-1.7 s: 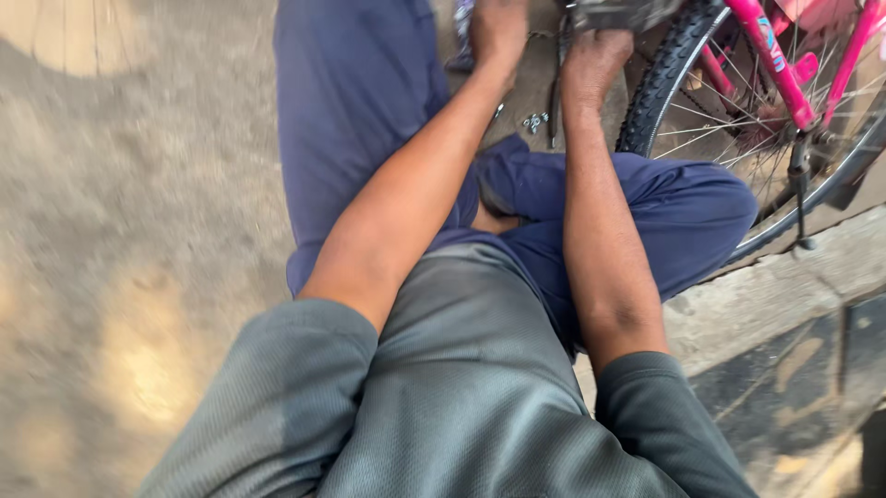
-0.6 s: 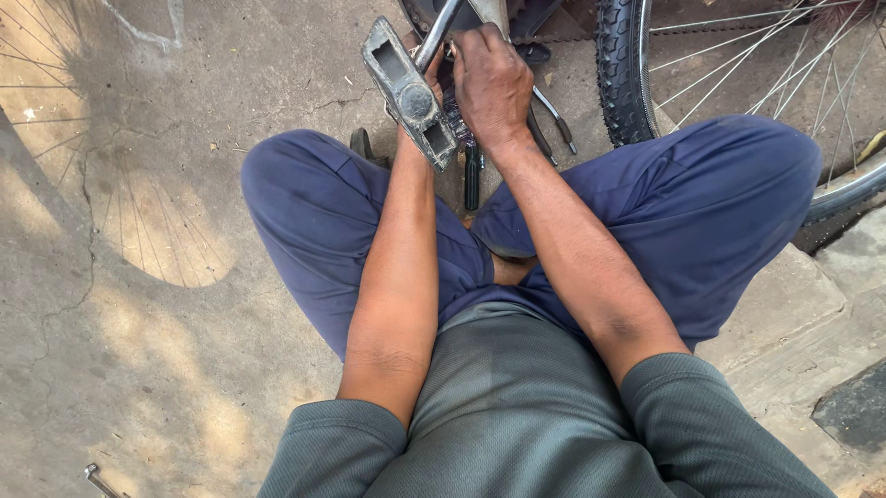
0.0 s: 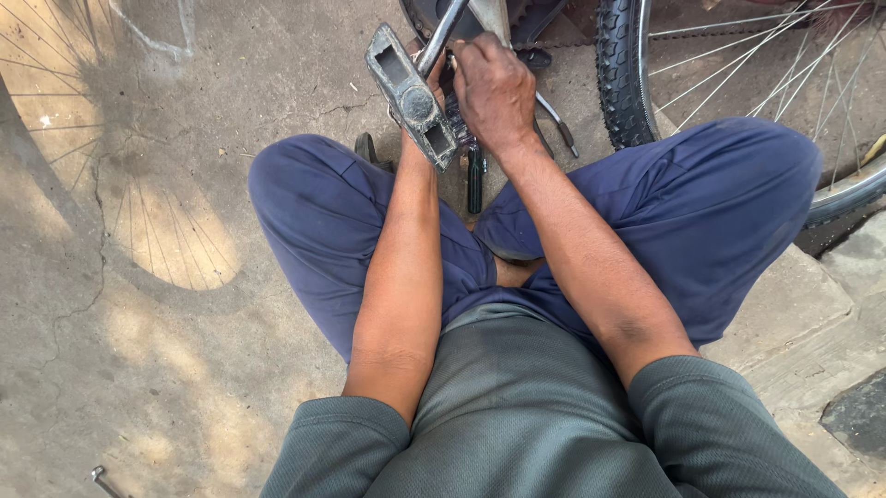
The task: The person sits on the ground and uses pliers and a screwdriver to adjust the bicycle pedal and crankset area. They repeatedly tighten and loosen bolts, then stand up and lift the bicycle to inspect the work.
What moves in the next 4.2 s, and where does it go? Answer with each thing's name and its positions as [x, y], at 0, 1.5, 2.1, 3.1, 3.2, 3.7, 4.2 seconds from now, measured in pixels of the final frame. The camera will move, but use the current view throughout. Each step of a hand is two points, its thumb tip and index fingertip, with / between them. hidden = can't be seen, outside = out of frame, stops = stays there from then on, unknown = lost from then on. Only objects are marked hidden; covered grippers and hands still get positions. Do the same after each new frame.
left hand: [442, 44]/[448, 42] [448, 68]/[451, 70] [444, 71]/[452, 80] [431, 78]/[438, 71] [431, 80]/[439, 69] [437, 76]/[442, 67] [445, 83]/[447, 67]
right hand: [463, 61]/[463, 49] [479, 114]/[488, 111] [470, 78]/[461, 95] [471, 103]/[461, 57] [468, 102]/[461, 58] [468, 102]/[462, 55] [468, 111]/[465, 56]

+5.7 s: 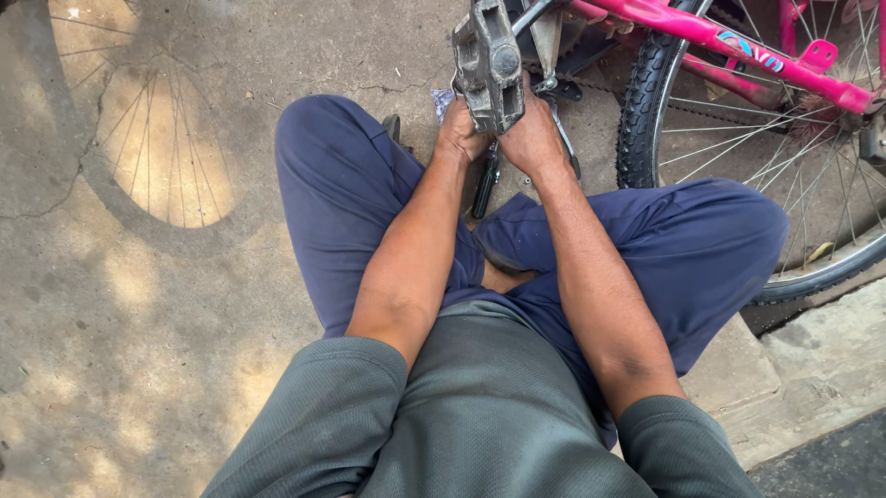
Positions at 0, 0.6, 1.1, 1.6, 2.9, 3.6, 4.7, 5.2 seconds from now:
left hand: [497, 84]/[506, 75] [496, 81]/[504, 72] [483, 65]/[491, 62] [470, 65]/[483, 64] [506, 135]/[498, 104] [464, 65]/[459, 67] [510, 35]/[501, 37] [509, 47]/[496, 36]
right hand: [492, 112]/[512, 73] [494, 111]/[507, 80] [494, 110]/[507, 67] [481, 109]/[508, 62] [506, 93]/[501, 60] [514, 78]/[505, 70] [524, 53]/[512, 62] [527, 64]/[516, 77]

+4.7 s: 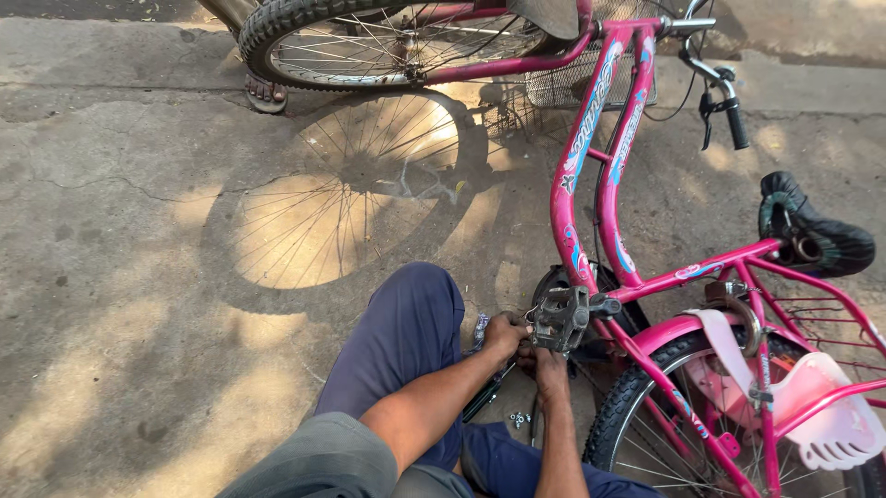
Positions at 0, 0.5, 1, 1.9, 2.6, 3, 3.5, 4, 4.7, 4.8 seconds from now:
metal pliers with dark handles: [545, 416] [545, 416] [545, 416] [545, 416] [545, 416] [545, 416] [545, 416] [545, 416] [544, 390] [544, 388]
left hand: [533, 327]/[527, 325] [530, 333]/[524, 322] [529, 315]/[524, 316] [500, 308]/[502, 326] [510, 332]/[509, 328] [506, 324]/[509, 328] [499, 318]/[508, 329] [514, 348]/[511, 342] [504, 342]/[507, 335] [505, 342]/[509, 333]
right hand: [537, 343]/[525, 344] [537, 351]/[525, 353] [533, 349]/[523, 353] [528, 359]/[532, 335] [515, 354]/[524, 341] [519, 357]/[523, 342] [517, 355]/[523, 340] [519, 356]/[525, 340] [520, 398]/[552, 404] [521, 398]/[552, 400]

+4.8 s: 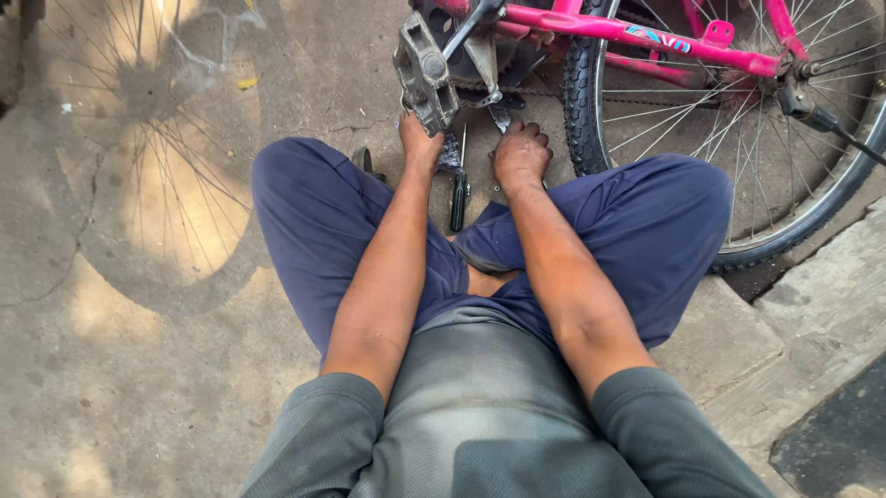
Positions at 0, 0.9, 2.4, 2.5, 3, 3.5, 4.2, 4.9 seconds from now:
metal pliers with dark handles: [504, 125] [459, 163] [431, 138] [430, 135] [423, 129] [421, 133] [422, 140] [429, 113]
left hand: [439, 115]/[435, 103] [451, 182]/[436, 175] [436, 170]/[430, 171] [440, 164]/[434, 161] [410, 161]/[396, 137] [431, 161]/[416, 149] [428, 142]/[409, 146] [444, 137]/[434, 128]
right hand: [495, 149]/[522, 126] [436, 137]/[432, 149] [426, 119]/[418, 128] [427, 117]/[416, 126] [429, 89]/[411, 102] [419, 89]/[410, 97] [425, 72]/[421, 87] [436, 81]/[415, 98]

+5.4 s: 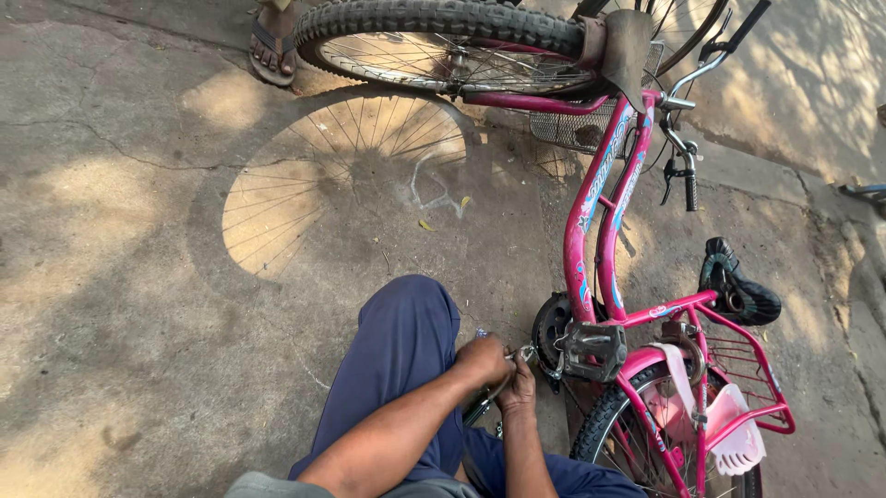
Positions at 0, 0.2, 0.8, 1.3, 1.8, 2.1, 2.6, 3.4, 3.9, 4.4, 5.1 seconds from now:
metal pliers with dark handles: [507, 373] [502, 370] [501, 351] [492, 375] [485, 367] [486, 372] [472, 370] [495, 367] [452, 305] stops
left hand: [509, 366]/[496, 354] [514, 360]/[499, 372] [477, 375]/[479, 353] [478, 368]/[469, 382] [457, 386]/[460, 359] [475, 375]/[460, 378] [473, 385]/[466, 389] [489, 387]/[482, 384] [499, 326]/[480, 320] [533, 354]/[519, 354] [520, 339]/[524, 345]
right hand: [519, 340]/[502, 335] [521, 341]/[506, 335] [519, 329]/[501, 324] [521, 344]/[510, 335] [510, 349]/[498, 338] [518, 350]/[500, 341] [515, 355]/[535, 353] [519, 362]/[521, 349] [512, 366]/[522, 350] [518, 366]/[520, 343] [516, 363]/[515, 351]

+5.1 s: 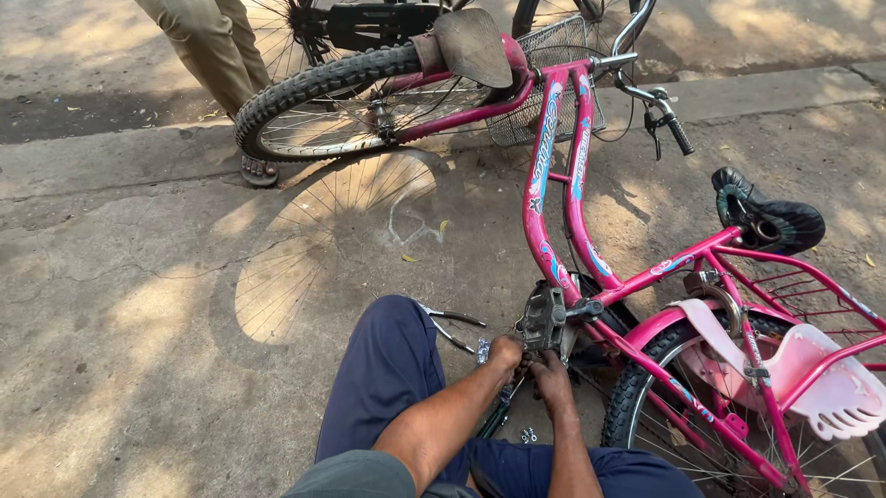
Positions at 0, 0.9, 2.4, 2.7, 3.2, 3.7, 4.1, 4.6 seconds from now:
left hand: [526, 335]/[533, 340] [536, 342]/[533, 344] [539, 346]/[537, 351] [533, 354]/[530, 352] [490, 349]/[486, 335] [471, 344]/[463, 346] [462, 334]/[457, 341] [457, 323]/[458, 329]
right hand: [532, 361]/[531, 350] [533, 365]/[533, 354] [542, 368]/[537, 373] [541, 368]/[537, 376] [530, 359]/[540, 354] [530, 366]/[530, 357] [528, 367]/[526, 374] [531, 363]/[530, 355]

